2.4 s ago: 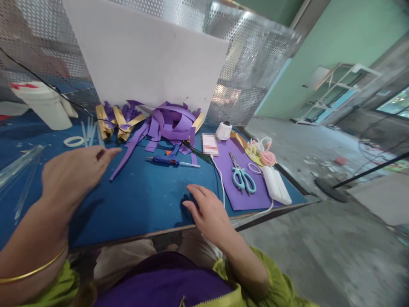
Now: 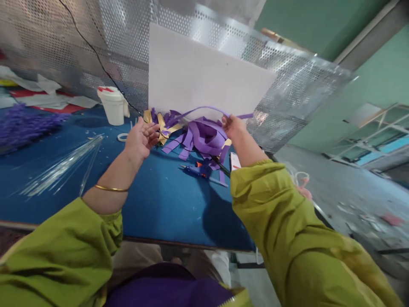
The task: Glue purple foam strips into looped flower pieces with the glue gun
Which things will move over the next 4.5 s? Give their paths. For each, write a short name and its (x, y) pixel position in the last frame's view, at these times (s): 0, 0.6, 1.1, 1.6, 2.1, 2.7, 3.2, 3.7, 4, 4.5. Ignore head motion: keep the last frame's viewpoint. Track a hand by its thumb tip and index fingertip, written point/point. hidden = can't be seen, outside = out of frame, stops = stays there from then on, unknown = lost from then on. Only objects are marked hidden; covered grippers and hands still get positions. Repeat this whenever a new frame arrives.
narrow purple foam strip: (201, 107) (206, 111) (194, 106) (184, 110) (175, 114) stops
purple foam strip: hidden hidden hidden hidden (217, 114) (175, 203) (194, 172) (214, 124) (198, 133) hidden
left hand: (149, 117)/(156, 126) (187, 141)/(178, 124) (156, 125)/(160, 125) (147, 115)/(160, 120) (170, 129)/(168, 126) (166, 200)/(174, 199) (150, 182)/(150, 163) (153, 182)/(147, 163) (157, 187)/(151, 169) (157, 190)/(153, 173)

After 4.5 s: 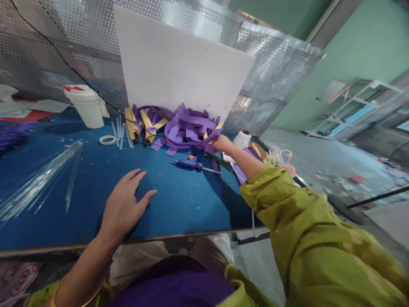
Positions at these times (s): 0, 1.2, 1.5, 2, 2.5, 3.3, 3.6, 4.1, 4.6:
long wide purple foam strip: (206, 146) (191, 174) (182, 192) (157, 184) (155, 185) (155, 185) (154, 185) (156, 189) (163, 188)
pile of purple foam strips: (190, 126) (190, 126) (190, 126) (190, 126) (187, 118) (189, 115) (187, 124) (190, 125) (190, 125)
left hand: (152, 188)/(145, 172) (157, 190)/(154, 171) (156, 197)/(159, 196) (153, 182)/(153, 180) (155, 186)/(155, 182) (155, 186)/(155, 181) (154, 187)/(154, 181) (150, 188)/(156, 187) (157, 186)/(159, 187)

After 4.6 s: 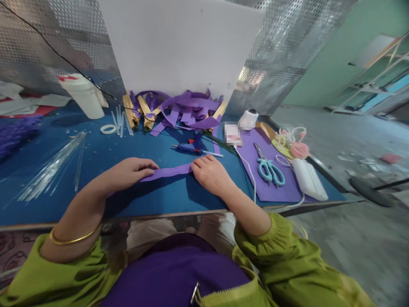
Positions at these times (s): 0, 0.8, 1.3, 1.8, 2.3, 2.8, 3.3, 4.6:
long wide purple foam strip: (163, 172) (167, 177) (166, 178) (173, 177) (174, 178) (175, 177) (178, 177) (159, 167)
blue hot glue gun: (190, 148) (190, 146) (184, 151) (180, 113) (204, 132) (198, 139) (159, 169) (148, 174)
left hand: (156, 170)/(159, 171) (175, 202)/(174, 182) (177, 205)/(176, 182) (194, 204)/(189, 184) (160, 194)/(161, 179) (152, 182)/(154, 183) (142, 193)/(138, 183) (137, 194)/(123, 180)
right hand: (195, 170)/(195, 171) (198, 141)/(188, 140) (195, 151)/(185, 144) (171, 119)/(171, 126) (196, 136)/(192, 137) (191, 145)/(188, 146) (155, 179)/(156, 174) (134, 177)/(146, 183)

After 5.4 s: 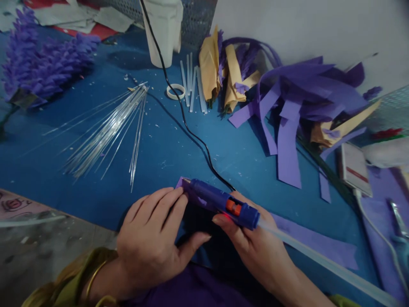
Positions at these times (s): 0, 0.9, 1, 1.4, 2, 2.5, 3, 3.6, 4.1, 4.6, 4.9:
blue hot glue gun: (225, 203) (233, 206) (233, 206) (238, 208) (244, 212) (250, 215) (254, 219) (259, 222) (283, 205) (253, 158) (255, 160)
left hand: (205, 229)/(190, 197) (205, 227)/(190, 194) (205, 227)/(190, 194) (202, 226)/(188, 194) (200, 224)/(189, 194) (197, 223)/(189, 194) (196, 223)/(190, 196) (195, 223)/(191, 196) (195, 219)/(190, 198) (193, 217)/(189, 197) (183, 206)/(182, 190)
right hand: (214, 211)/(226, 221) (222, 215)/(230, 219) (222, 216)/(230, 219) (229, 216)/(231, 217) (236, 222)/(239, 225) (241, 225)/(241, 225) (246, 227)/(244, 228) (246, 228)/(251, 232) (278, 220)/(271, 203) (267, 166)/(253, 154) (288, 165)/(264, 146)

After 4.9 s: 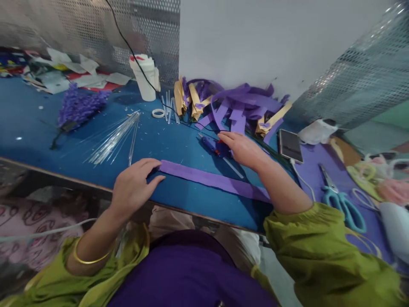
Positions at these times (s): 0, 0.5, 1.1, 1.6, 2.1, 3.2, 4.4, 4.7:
long wide purple foam strip: (219, 181) (223, 179) (241, 160) (233, 136) (235, 135) (232, 141) (237, 137) (237, 138)
blue hot glue gun: (213, 146) (220, 150) stops
left hand: (163, 173)/(162, 165) (164, 166)/(160, 159) (177, 63)/(175, 70) (205, 102)/(207, 124) (210, 127)/(207, 129) (213, 140)/(210, 141) (221, 137)/(212, 136) (219, 136)/(209, 136)
right hand: (234, 145)/(217, 137) (191, 176)/(190, 172) (230, 133)/(232, 137) (240, 137)/(236, 140) (242, 138)/(238, 141) (226, 144)/(232, 143) (233, 141)/(241, 146) (233, 140)/(242, 145)

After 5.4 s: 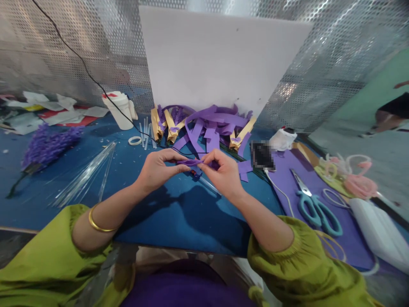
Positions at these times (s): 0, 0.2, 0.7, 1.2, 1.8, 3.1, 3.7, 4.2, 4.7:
long wide purple foam strip: (200, 162) (200, 163) (202, 166) (203, 169) (205, 169) (203, 167) (207, 165) (206, 169) hidden
left hand: (191, 167)/(189, 162) (187, 163)/(186, 165) (192, 169)/(191, 165) (190, 166)/(190, 167) (191, 170)/(192, 169) (189, 164)/(185, 166) (181, 160)/(179, 153) (217, 106)/(220, 100) unknown
right hand: (199, 164)/(206, 167) (198, 164)/(205, 168) (196, 167)/(203, 171) (193, 169)/(199, 170) (189, 173)/(195, 174) (194, 167)/(200, 169) (198, 164)/(202, 166) (193, 168)/(198, 170) unknown

